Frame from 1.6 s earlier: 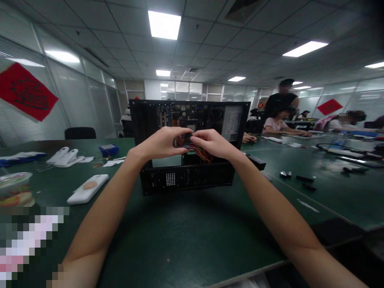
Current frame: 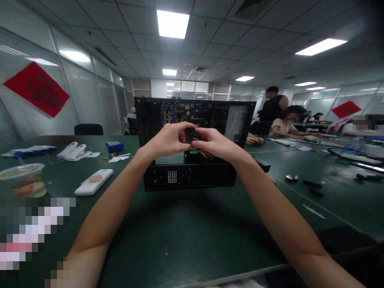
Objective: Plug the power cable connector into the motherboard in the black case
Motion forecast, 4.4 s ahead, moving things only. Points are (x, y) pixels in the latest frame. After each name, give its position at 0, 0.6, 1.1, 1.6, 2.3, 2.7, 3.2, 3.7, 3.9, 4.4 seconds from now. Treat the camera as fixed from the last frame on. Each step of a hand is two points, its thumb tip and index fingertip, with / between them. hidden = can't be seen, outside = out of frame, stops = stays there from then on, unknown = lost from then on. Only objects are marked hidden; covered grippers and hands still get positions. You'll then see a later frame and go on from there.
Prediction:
power cable connector with multicolored wires: (191, 136) (196, 139) (193, 142) (195, 130) (192, 122) (193, 140) (193, 149) stops
left hand: (192, 147)/(197, 131) (196, 150)/(196, 130) (193, 151)/(189, 137) (192, 136)/(194, 122) (186, 131)/(188, 125) (189, 142)/(192, 140) (188, 149)/(189, 149) (188, 150)/(189, 150) stops
right hand: (190, 146)/(188, 141) (198, 147)/(190, 143) (194, 148)/(185, 145) (193, 135)/(191, 126) (200, 128)/(193, 114) (197, 143)/(192, 140) (198, 152)/(198, 151) (197, 154)/(199, 154) stops

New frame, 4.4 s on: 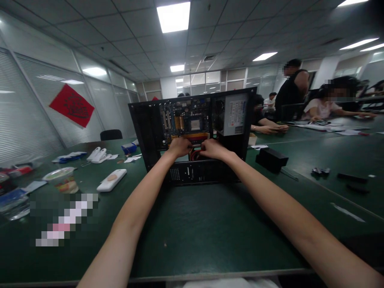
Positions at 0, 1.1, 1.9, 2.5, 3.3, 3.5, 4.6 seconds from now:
right hand: (199, 153)/(202, 152) (199, 148)/(197, 148) (198, 146)/(197, 145) (197, 147)/(195, 144) stops

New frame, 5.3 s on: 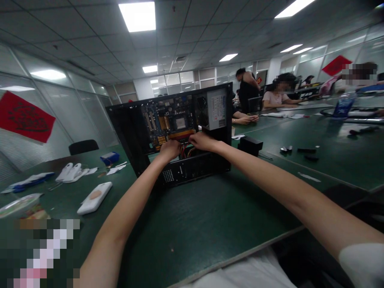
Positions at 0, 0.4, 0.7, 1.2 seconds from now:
black open computer case: (178, 138) (178, 138) (182, 137) (185, 136)
left hand: (180, 147)/(182, 148) (183, 148)/(182, 152) (192, 159)/(187, 163) (190, 157)/(187, 162)
right hand: (191, 143)/(191, 145) (224, 152)/(223, 151) (235, 145)/(225, 149) (230, 149)/(225, 145)

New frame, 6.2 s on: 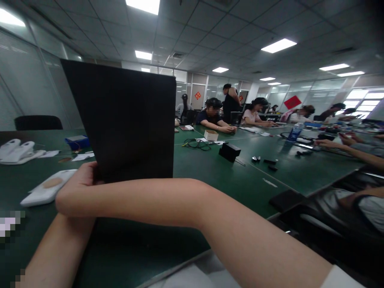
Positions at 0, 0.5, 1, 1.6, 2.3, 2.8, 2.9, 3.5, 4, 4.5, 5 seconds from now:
power cable connector with multicolored wires: hidden hidden hidden (175, 142) (175, 142) (168, 141) (168, 143) (170, 123) (167, 118) (169, 115) (172, 111)
black open computer case: hidden hidden (162, 133) (181, 126) (171, 133) (173, 135) stops

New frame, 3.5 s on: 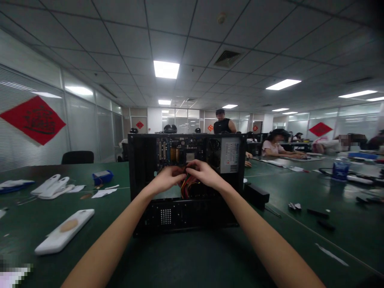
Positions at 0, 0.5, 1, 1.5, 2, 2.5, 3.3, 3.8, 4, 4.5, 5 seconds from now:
power cable connector with multicolored wires: (187, 170) (184, 171) (186, 168) (189, 166) (190, 166) (187, 165) (194, 179) (193, 182) (194, 183) (195, 183) (192, 179)
left hand: (187, 176)/(187, 177) (187, 169)/(185, 169) (190, 167)/(188, 163) (192, 172)/(193, 162) (189, 171)/(191, 162) (183, 170)/(186, 166) (186, 182)/(188, 181) unknown
right hand: (186, 170)/(185, 167) (186, 169)/(183, 166) (188, 167)/(186, 164) (192, 162)/(190, 159) (192, 163)/(188, 159) (194, 169)/(184, 161) (199, 183)/(197, 182) (199, 184)/(197, 183) (198, 184)/(198, 183) (198, 185)/(197, 184) (192, 178)/(191, 177)

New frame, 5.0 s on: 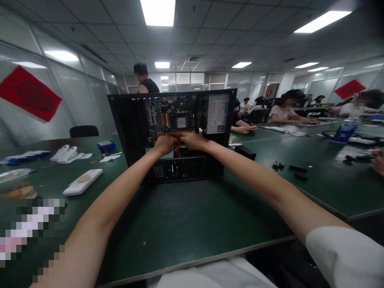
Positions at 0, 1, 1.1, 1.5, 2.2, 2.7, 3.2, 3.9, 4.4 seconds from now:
right hand: (182, 143)/(181, 143) (182, 144)/(181, 143) (184, 144)/(181, 143) (188, 146)/(183, 144) (187, 146)/(187, 143) (187, 145)/(188, 143) stops

